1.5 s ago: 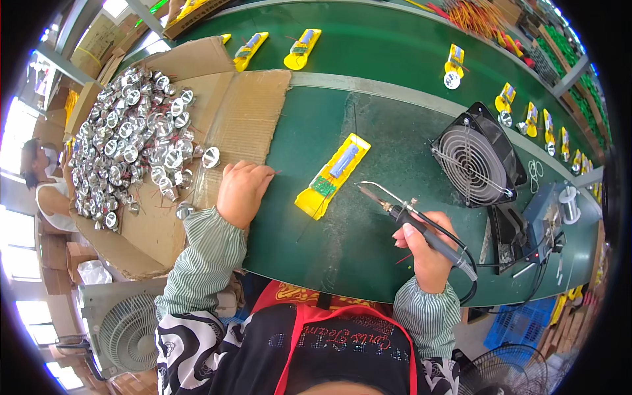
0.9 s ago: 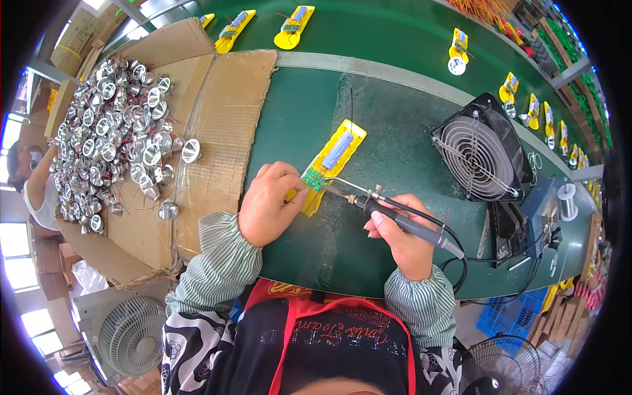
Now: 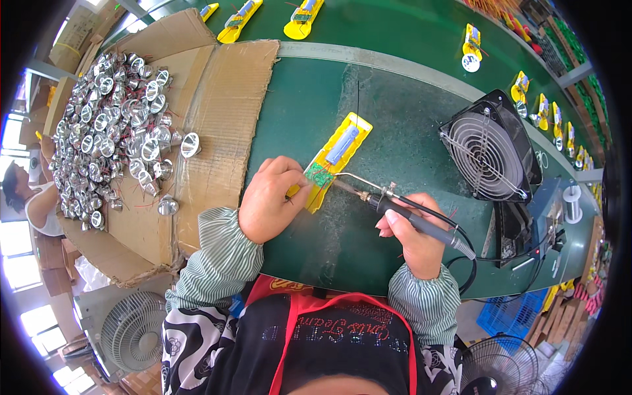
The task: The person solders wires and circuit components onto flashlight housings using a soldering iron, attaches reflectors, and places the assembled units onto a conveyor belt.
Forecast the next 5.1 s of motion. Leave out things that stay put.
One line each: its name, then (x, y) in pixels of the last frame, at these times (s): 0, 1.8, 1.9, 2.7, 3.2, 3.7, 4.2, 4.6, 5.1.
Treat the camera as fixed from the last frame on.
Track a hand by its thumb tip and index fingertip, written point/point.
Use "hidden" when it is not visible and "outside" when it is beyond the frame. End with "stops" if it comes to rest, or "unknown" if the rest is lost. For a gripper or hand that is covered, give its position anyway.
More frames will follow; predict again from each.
soldering iron: (407, 215) (402, 209) (402, 210) (430, 217) (441, 217) (441, 210) (443, 209) (435, 215) (420, 224)
yellow flashlight housing: (331, 160) (331, 160) (331, 160) (355, 132) (476, 53) stops
yellow flashlight housing: (304, 17) (304, 17) (304, 17) (304, 17) (304, 17) (345, 11) (321, 167) stops
silver reflector with wires: hidden (292, 191) (292, 191) (416, 98) (464, 65) stops
left hand: (305, 189)/(302, 184) (303, 189)/(299, 186) (303, 188)/(299, 186) (331, 177)/(322, 149) (429, 59)/(433, 36) (334, 44)/(343, 14) (308, 216)/(318, 188) (186, 159)/(186, 149) (229, 162)/(225, 159)
right hand: (389, 213)/(395, 204) (384, 208)/(388, 201) (387, 208)/(390, 201) (416, 214)/(420, 206) (422, 209)/(427, 203) (428, 207)/(433, 200) (438, 206)/(441, 200) (431, 214)/(436, 206) (408, 221)/(414, 210)

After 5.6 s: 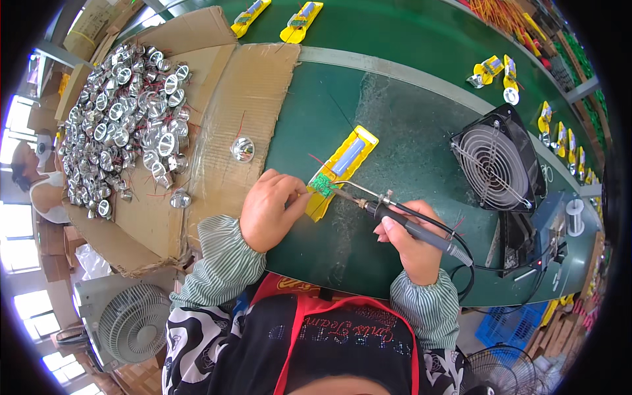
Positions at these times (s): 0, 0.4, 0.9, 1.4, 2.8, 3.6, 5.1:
soldering iron: (405, 223) (400, 221) (400, 219) (406, 223) (420, 220) (452, 218) (441, 227)
yellow flashlight housing: (338, 171) (338, 171) (338, 171) (338, 171) (338, 171) (455, 58) (486, 77)
silver reflector with wires: (291, 200) (291, 197) hidden hidden hidden (439, 81) (465, 87)
left hand: (304, 199)/(299, 196) (303, 202)/(298, 199) (302, 202)/(297, 199) (304, 200)/(299, 197) (310, 202)/(303, 190) (439, 69)/(434, 53) (244, 124)/(234, 122)
right hand: (386, 221)/(392, 212) (380, 221)/(385, 211) (382, 221)/(387, 212) (388, 221)/(393, 212) (403, 217)/(408, 207) (441, 214)/(447, 206) (429, 222)/(435, 213)

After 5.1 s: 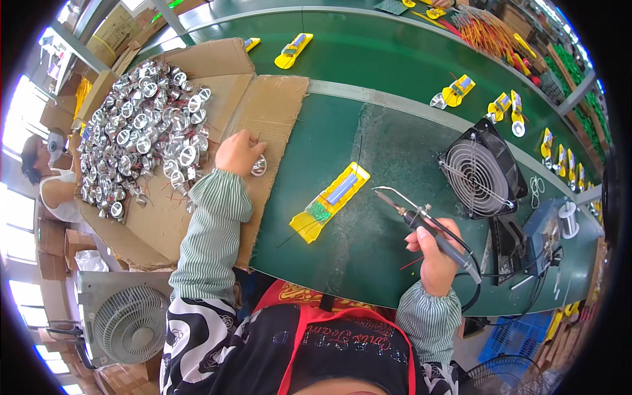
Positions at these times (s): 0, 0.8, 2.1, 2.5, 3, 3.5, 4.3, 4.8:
soldering iron: (433, 235) (400, 250) (395, 249) (394, 248) (388, 247) (402, 248) (446, 235) (445, 235)
yellow flashlight housing: (331, 201) (331, 201) (331, 201) (331, 201) (331, 201) (331, 201) (394, 110) (455, 85)
yellow flashlight housing: (293, 50) (293, 50) (293, 50) (293, 50) (293, 50) (293, 50) (293, 50) (339, 46)
silver reflector with wires: (258, 166) (288, 216) hidden (289, 218) hidden hidden (371, 150) (446, 103)
left hand: (260, 145)/(252, 142) (301, 216)/(296, 215) unknown
right hand: (421, 230)/(426, 223) (379, 246)/(383, 239) (375, 246)/(380, 239) (374, 246)/(378, 239) (368, 245)/(371, 238) (384, 246)/(388, 239) (434, 230)/(437, 224) (433, 230)/(438, 225)

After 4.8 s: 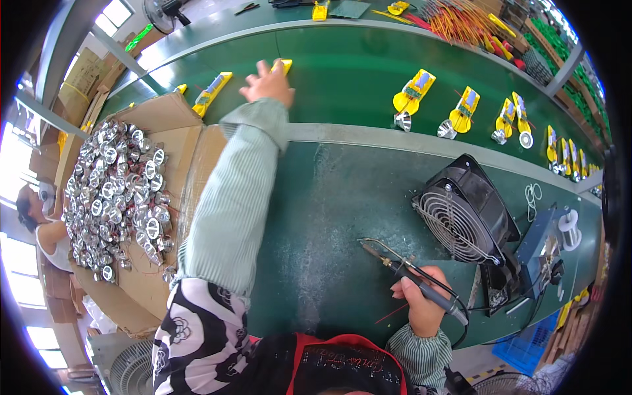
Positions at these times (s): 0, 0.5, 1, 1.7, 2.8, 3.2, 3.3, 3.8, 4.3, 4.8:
soldering iron: (419, 282) (424, 281) (412, 294) (374, 311) (354, 294) (361, 296) (362, 297) (365, 302) (358, 300) (353, 299)
yellow flashlight housing: (278, 73) (290, 166) (296, 250) stops
silver reflector with wires: (168, 277) (168, 277) (192, 284) (237, 295) hidden hidden hidden (248, 285) hidden hidden
left hand: (285, 92)/(276, 62) (281, 201)/(285, 162) (197, 271)/(191, 258) (237, 271)/(232, 269) (271, 271)/(266, 268) (272, 271)/(267, 267) (271, 272)/(266, 268) (241, 268)/(238, 257) (272, 276)/(268, 271) (273, 278)/(271, 274)
right hand: (404, 280)/(410, 272) (409, 277)/(414, 268) (404, 294)/(411, 283) (356, 308)/(363, 298) (329, 293)/(335, 285) (340, 295)/(345, 285) (342, 296)/(347, 286) (346, 301)/(350, 293) (338, 301)/(343, 291) (333, 299)/(338, 290)

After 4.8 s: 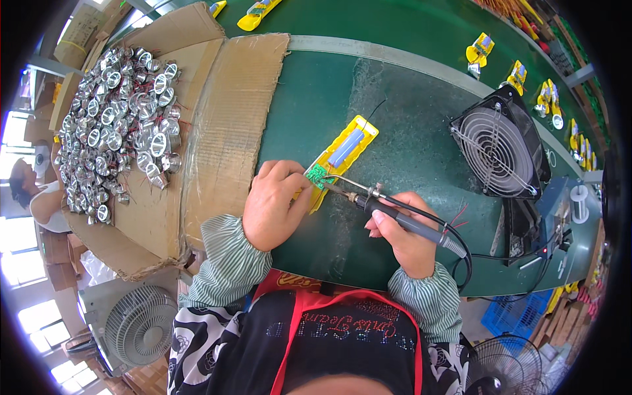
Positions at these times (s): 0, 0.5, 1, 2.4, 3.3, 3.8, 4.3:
soldering iron: (399, 217) (414, 217) (434, 220) (449, 212) (447, 228) (441, 223) (420, 224)
yellow flashlight housing: (335, 161) (335, 161) (340, 158) (488, 46) stops
yellow flashlight housing: (259, 12) (259, 12) (259, 12) (333, 55) (339, 160) stops
left hand: (306, 192)/(304, 187) (305, 191)/(304, 186) (312, 203)/(309, 178) (301, 74)/(309, 45) (187, 118)/(186, 114) (172, 98)/(177, 97) (295, 179)/(291, 177)
right hand: (377, 216)/(382, 207) (394, 215)/(398, 205) (417, 215)/(421, 207) (431, 203)/(434, 197) (435, 218)/(440, 209) (424, 216)/(429, 206) (397, 218)/(403, 207)

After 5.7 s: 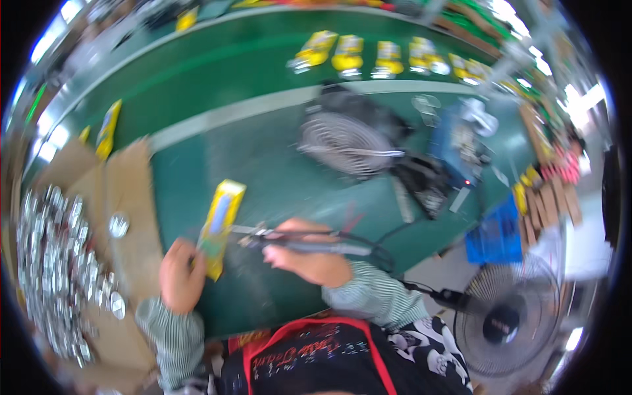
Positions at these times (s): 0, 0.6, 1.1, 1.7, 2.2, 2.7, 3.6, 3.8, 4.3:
soldering iron: (306, 243) (299, 249) (302, 246) (292, 248) (303, 239) (324, 236) (348, 232) (339, 234) (319, 245)
yellow flashlight housing: (219, 227) (219, 227) (219, 227) (219, 227) (219, 227) (219, 227) (218, 248) stops
silver reflector with wires: hidden (189, 281) hidden hidden hidden (202, 289) (261, 273) (255, 280) (256, 280)
left hand: (198, 257)/(194, 259) (183, 269)/(182, 262) (206, 260)/(203, 256) (212, 257)/(208, 257) (210, 253)/(206, 254) (199, 269)/(200, 260) (211, 265)/(201, 256) (214, 260)/(211, 251) (222, 252)/(220, 249)
right hand: (270, 254)/(269, 242) (272, 259)/(274, 255) (281, 255)/(281, 244) (271, 258)/(272, 247) (281, 246)/(283, 234) (300, 239)/(301, 233) (325, 234)/(326, 222) (318, 236)/(319, 227) (299, 251)/(300, 238)

